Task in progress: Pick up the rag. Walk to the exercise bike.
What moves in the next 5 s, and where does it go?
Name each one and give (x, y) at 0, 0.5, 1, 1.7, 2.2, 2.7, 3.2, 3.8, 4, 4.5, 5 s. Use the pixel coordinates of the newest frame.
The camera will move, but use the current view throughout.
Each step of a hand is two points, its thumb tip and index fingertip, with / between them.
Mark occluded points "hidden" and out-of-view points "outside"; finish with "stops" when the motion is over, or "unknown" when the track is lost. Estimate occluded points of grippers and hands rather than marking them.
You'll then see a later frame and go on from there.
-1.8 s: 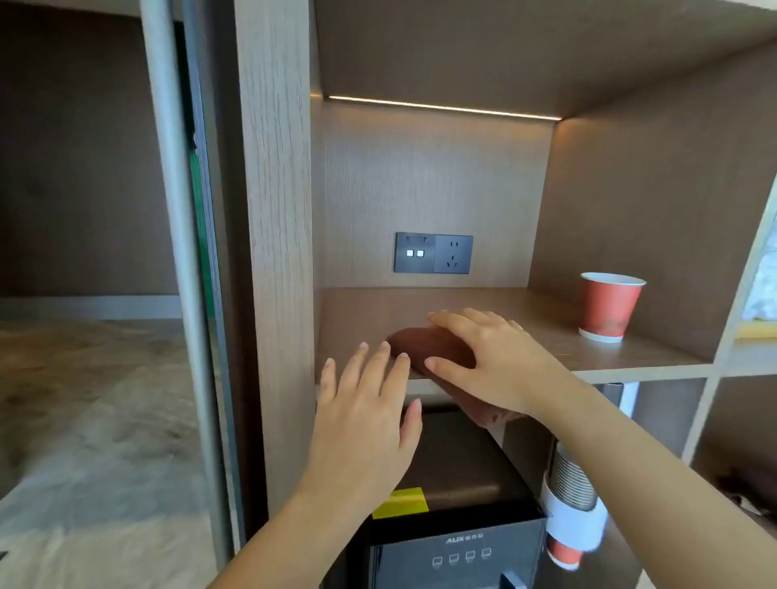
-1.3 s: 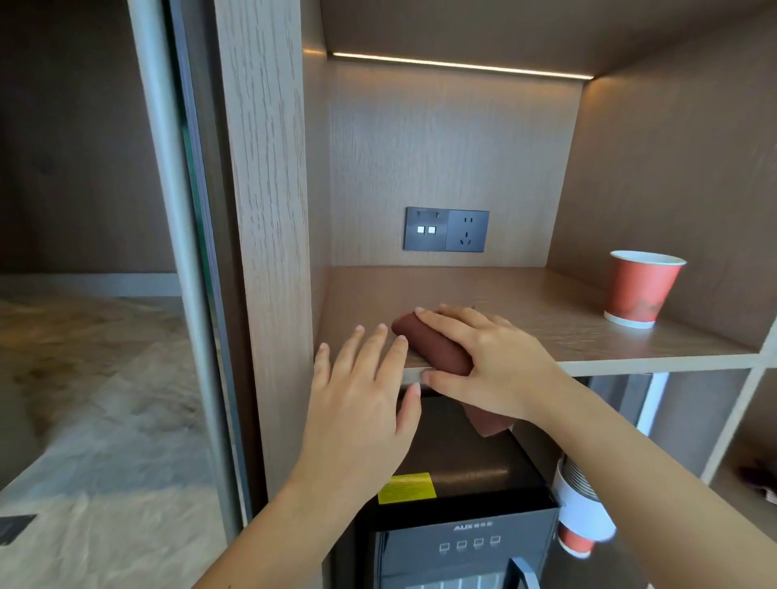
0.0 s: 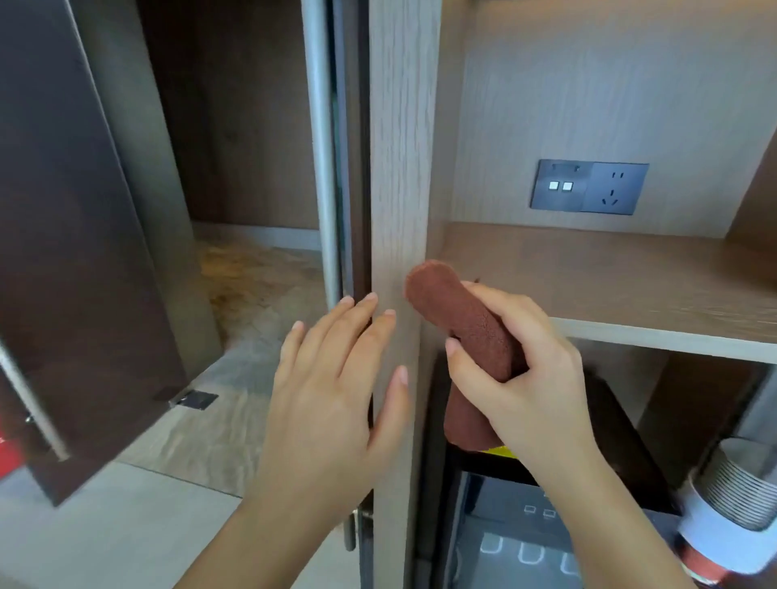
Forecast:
brown rag: (474, 344) outside hidden hidden hidden hidden hidden hidden hidden hidden hidden
left hand: (395, 364)/(390, 314) outside unknown
right hand: (447, 344)/(452, 285) outside unknown

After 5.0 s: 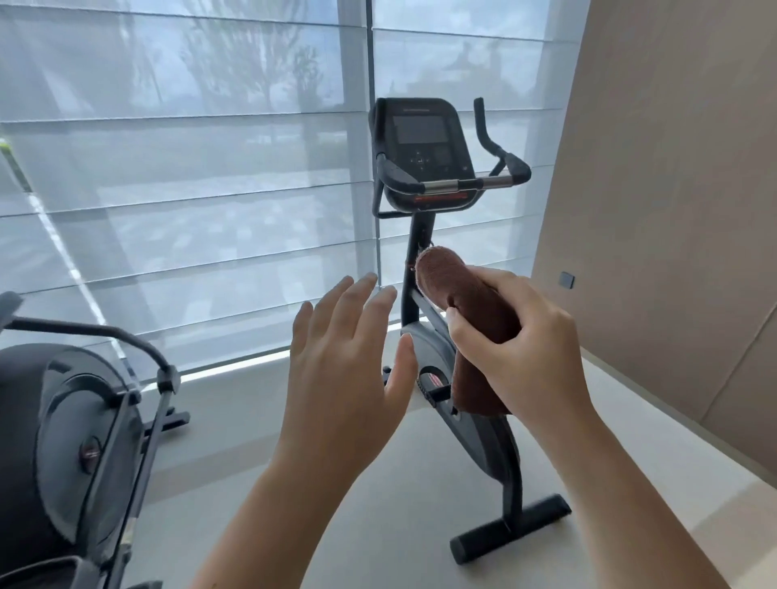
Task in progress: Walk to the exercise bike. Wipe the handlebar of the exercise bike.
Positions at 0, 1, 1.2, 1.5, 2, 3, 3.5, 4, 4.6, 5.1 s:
brown rag: (478, 316) (424, 192) (426, 189) (437, 177) (441, 179) (454, 180) (456, 179) (437, 182) stops
left hand: (402, 335)/(387, 296) (401, 190)/(399, 183) (406, 185)/(405, 178) (411, 171)/(412, 163) (417, 165)/(417, 160) (432, 171)/(429, 169) (435, 173)/(432, 170) (426, 175)/(421, 172) (402, 180)/(396, 177) (404, 184)/(396, 180)
right hand: (452, 313)/(457, 272) (414, 189)/(420, 181) (419, 186)/(424, 179) (430, 173)/(439, 168) (434, 170)/(437, 169) (452, 174)/(452, 175) (453, 173)/(453, 176) (432, 176)/(434, 180) stops

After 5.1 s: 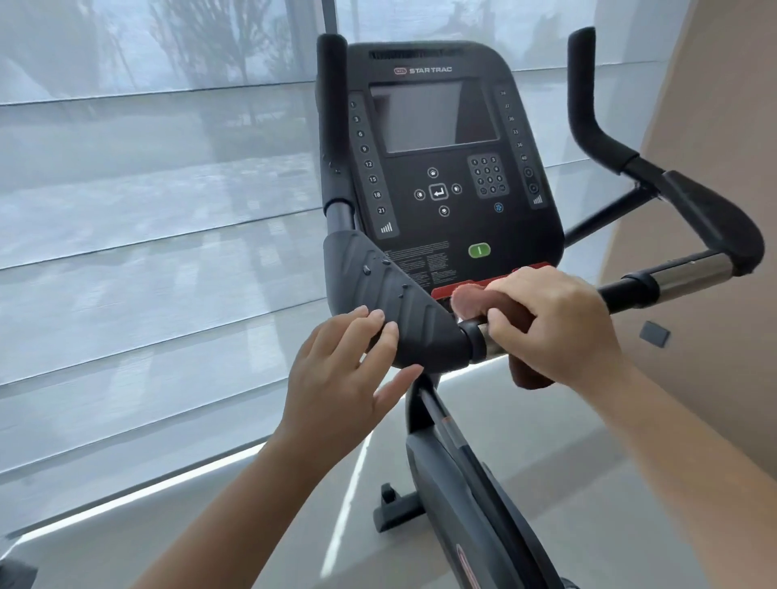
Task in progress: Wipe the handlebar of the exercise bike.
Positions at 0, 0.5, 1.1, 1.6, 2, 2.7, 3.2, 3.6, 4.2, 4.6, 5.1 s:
brown rag: (505, 316) (501, 319) (542, 308) (502, 308) (438, 309) (418, 291) (390, 286) (400, 303) (386, 287) (368, 303) (361, 313)
left hand: (413, 347)/(383, 322) (415, 351)/(386, 322) (414, 358)/(386, 328) (405, 359)/(387, 329) (385, 347)/(361, 308) (341, 317)/(347, 277) (342, 319)/(342, 274) (342, 323)/(338, 278) (339, 328)/(337, 280) (312, 325)/(316, 294) (293, 331)/(304, 296)
right hand: (495, 304)/(493, 297) (489, 305)/(488, 298) (530, 291)/(523, 285) (489, 287)/(489, 286) (418, 291)/(428, 269) (412, 275)/(424, 236) (366, 266)/(362, 224) (390, 308)/(372, 265) (363, 271)/(345, 233) (351, 297)/(343, 262) (340, 302)/(346, 264)

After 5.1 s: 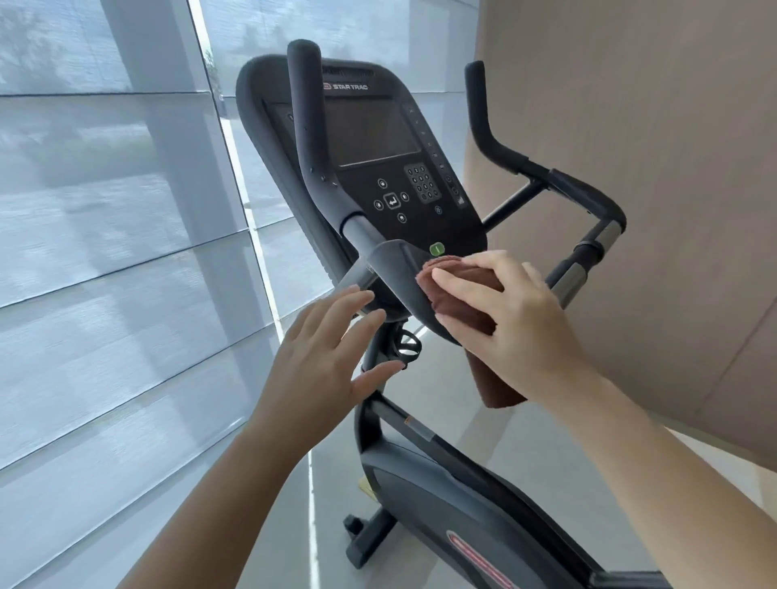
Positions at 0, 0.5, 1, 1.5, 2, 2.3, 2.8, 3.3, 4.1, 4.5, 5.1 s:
brown rag: (470, 312) (514, 303) (493, 300) (479, 321) (522, 335) (508, 338) (489, 351) (524, 379) (474, 352) (472, 354) (500, 327)
left hand: (396, 353)/(372, 316) (435, 323)/(403, 286) (429, 313)/(408, 276) (401, 308)/(405, 276) (453, 328)/(445, 299) (457, 325)/(450, 297) (455, 330)/(454, 301) (424, 301)/(440, 284) (422, 296)/(442, 286) (389, 280)/(406, 270) (374, 267)/(388, 249)
right hand: (441, 308)/(434, 270) (480, 282)/(468, 248) (462, 273)/(452, 242) (458, 288)/(458, 257) (527, 300)/(548, 272) (505, 315)/(521, 292) (500, 332)/(520, 308) (573, 365)/(572, 345) (513, 322)/(543, 303) (480, 321)/(521, 292) (495, 283)/(496, 255)

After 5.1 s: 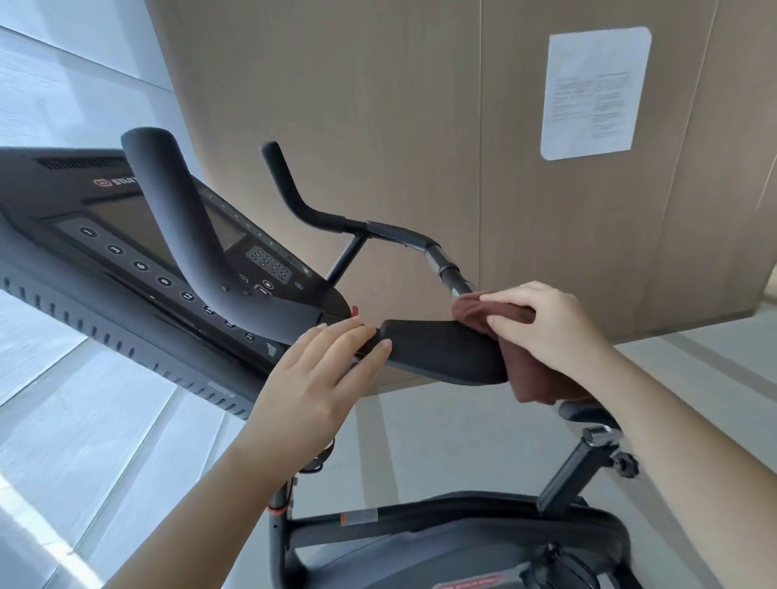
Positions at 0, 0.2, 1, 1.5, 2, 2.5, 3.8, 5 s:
brown rag: (517, 350) (440, 364) (276, 303) (229, 212) (215, 195) (277, 294) (293, 290) (274, 273)
left hand: (358, 364)/(374, 337) (344, 360)/(356, 341) (178, 284)/(168, 252) (153, 221)/(142, 175) (163, 205)/(145, 130) (160, 213)/(125, 148) (177, 259)/(155, 207) (167, 246)/(165, 198)
right hand: (488, 318)/(471, 296) (412, 327)/(395, 299) (227, 261)/(213, 224) (200, 182)/(197, 114) (185, 152)/(212, 88) (230, 284)/(207, 231) (234, 275)/(222, 256) (216, 254)/(189, 206)

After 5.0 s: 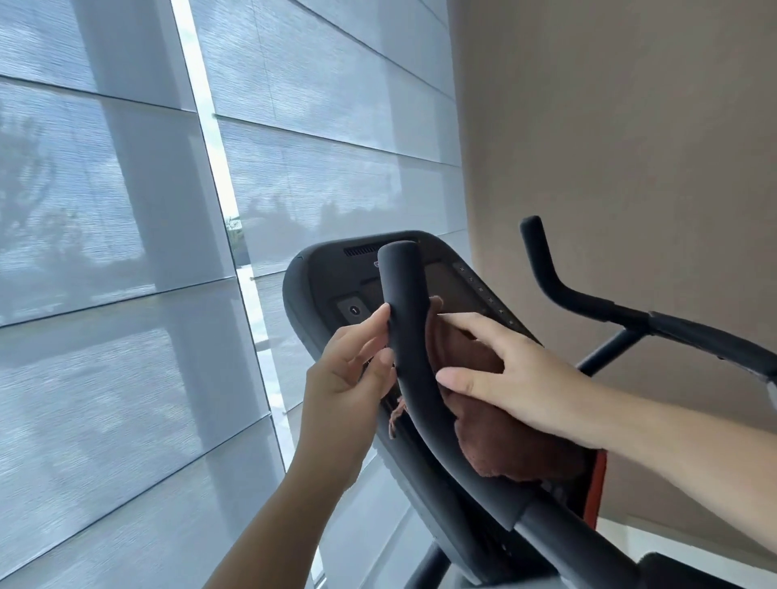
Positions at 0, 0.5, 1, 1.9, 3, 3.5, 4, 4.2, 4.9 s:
brown rag: (490, 407) (465, 420) (404, 327) (397, 346) (411, 417) (486, 516) (421, 396) (491, 503) outside
left hand: (392, 352)/(399, 308) (376, 363)/(383, 322) (339, 347)/(329, 317) (367, 359)/(381, 341) (358, 368)/(373, 349) (399, 379)/(412, 336) (394, 380)/(405, 328) (404, 388)/(418, 352) (454, 452)/(480, 432)
right hand: (432, 371)/(421, 313) (414, 377)/(412, 333) (385, 289)/(418, 234) (379, 307)/(407, 251) (403, 380)/(430, 319) (455, 482)/(491, 415) (401, 347)/(405, 305) (453, 477)/(449, 409) (533, 530)/(548, 456)

